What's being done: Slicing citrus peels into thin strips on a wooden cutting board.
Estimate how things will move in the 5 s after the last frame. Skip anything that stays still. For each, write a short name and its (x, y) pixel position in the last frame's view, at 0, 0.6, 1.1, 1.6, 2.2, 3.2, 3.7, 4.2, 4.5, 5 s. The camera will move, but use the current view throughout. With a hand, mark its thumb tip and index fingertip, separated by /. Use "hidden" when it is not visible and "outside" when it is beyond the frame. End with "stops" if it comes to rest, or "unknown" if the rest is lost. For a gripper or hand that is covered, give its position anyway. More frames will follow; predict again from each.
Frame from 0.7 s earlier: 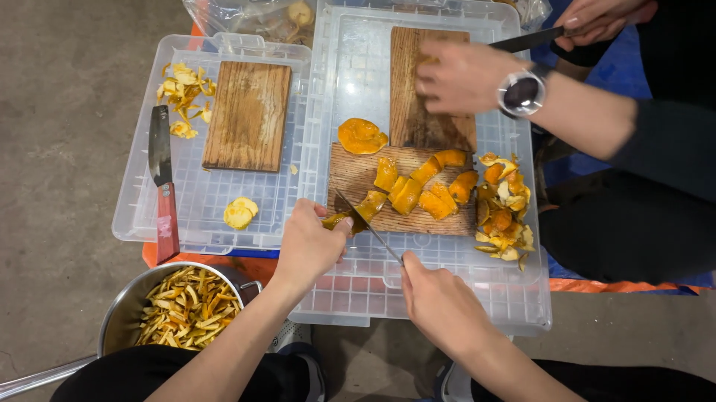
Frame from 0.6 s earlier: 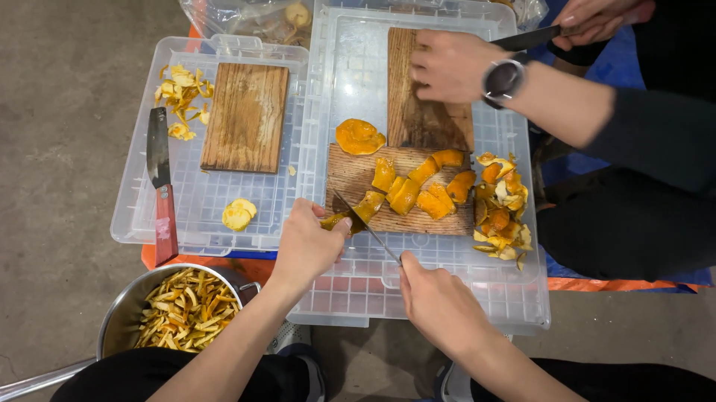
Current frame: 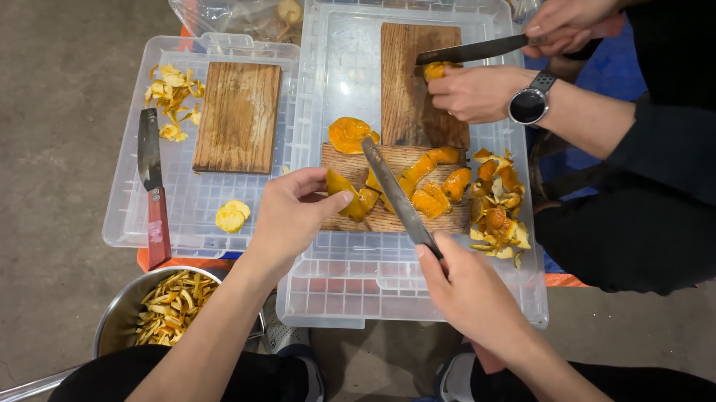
kitchen knife with red handle: (426, 242) (446, 280) (433, 260) (416, 265) (392, 264) (405, 264) (392, 263) (389, 265) (389, 264) (389, 274)
orange citrus peel bunch: (346, 195) (360, 196) (356, 204) (360, 210) (361, 207) (357, 212) stops
left hand: (349, 196)/(342, 180) (356, 193)/(358, 186) (355, 201)/(348, 202) (348, 227)/(357, 224) (344, 236)/(355, 226) (352, 223)/(361, 214) (345, 227)/(356, 224) (348, 227)/(355, 228) (350, 222)/(357, 218) (350, 220)/(357, 218)
right hand: (417, 252)/(441, 277) (445, 290)/(463, 307) (436, 271)/(449, 282) (418, 282)/(408, 253) (402, 292)/(395, 256) (410, 273)/(400, 249) (400, 293)/(392, 257) (399, 304)/(393, 264) (394, 284)/(387, 253) (393, 291)/(391, 259)

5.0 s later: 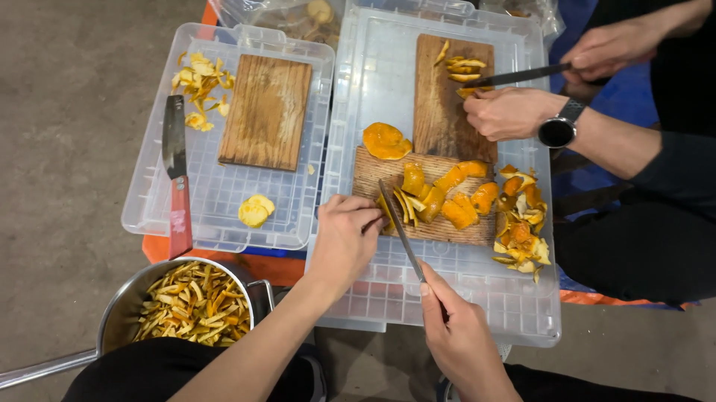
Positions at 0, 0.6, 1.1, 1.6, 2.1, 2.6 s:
kitchen knife with red handle: (420, 274) (419, 276) (413, 270) (442, 272) (469, 282) (450, 296)
orange citrus peel bunch: (386, 211) (384, 210) (382, 209) (402, 207) (400, 206) (395, 214)
left hand: (380, 219)/(387, 217) (372, 221)/(384, 218) (378, 221)/(387, 220) (392, 211)/(391, 212) (408, 229)/(410, 205) (404, 218)/(402, 195)
right hand: (425, 290)/(419, 260) (426, 297)/(416, 263) (418, 285)/(411, 256) (445, 283)/(434, 250) (478, 292)/(464, 262) (463, 297)/(447, 273)

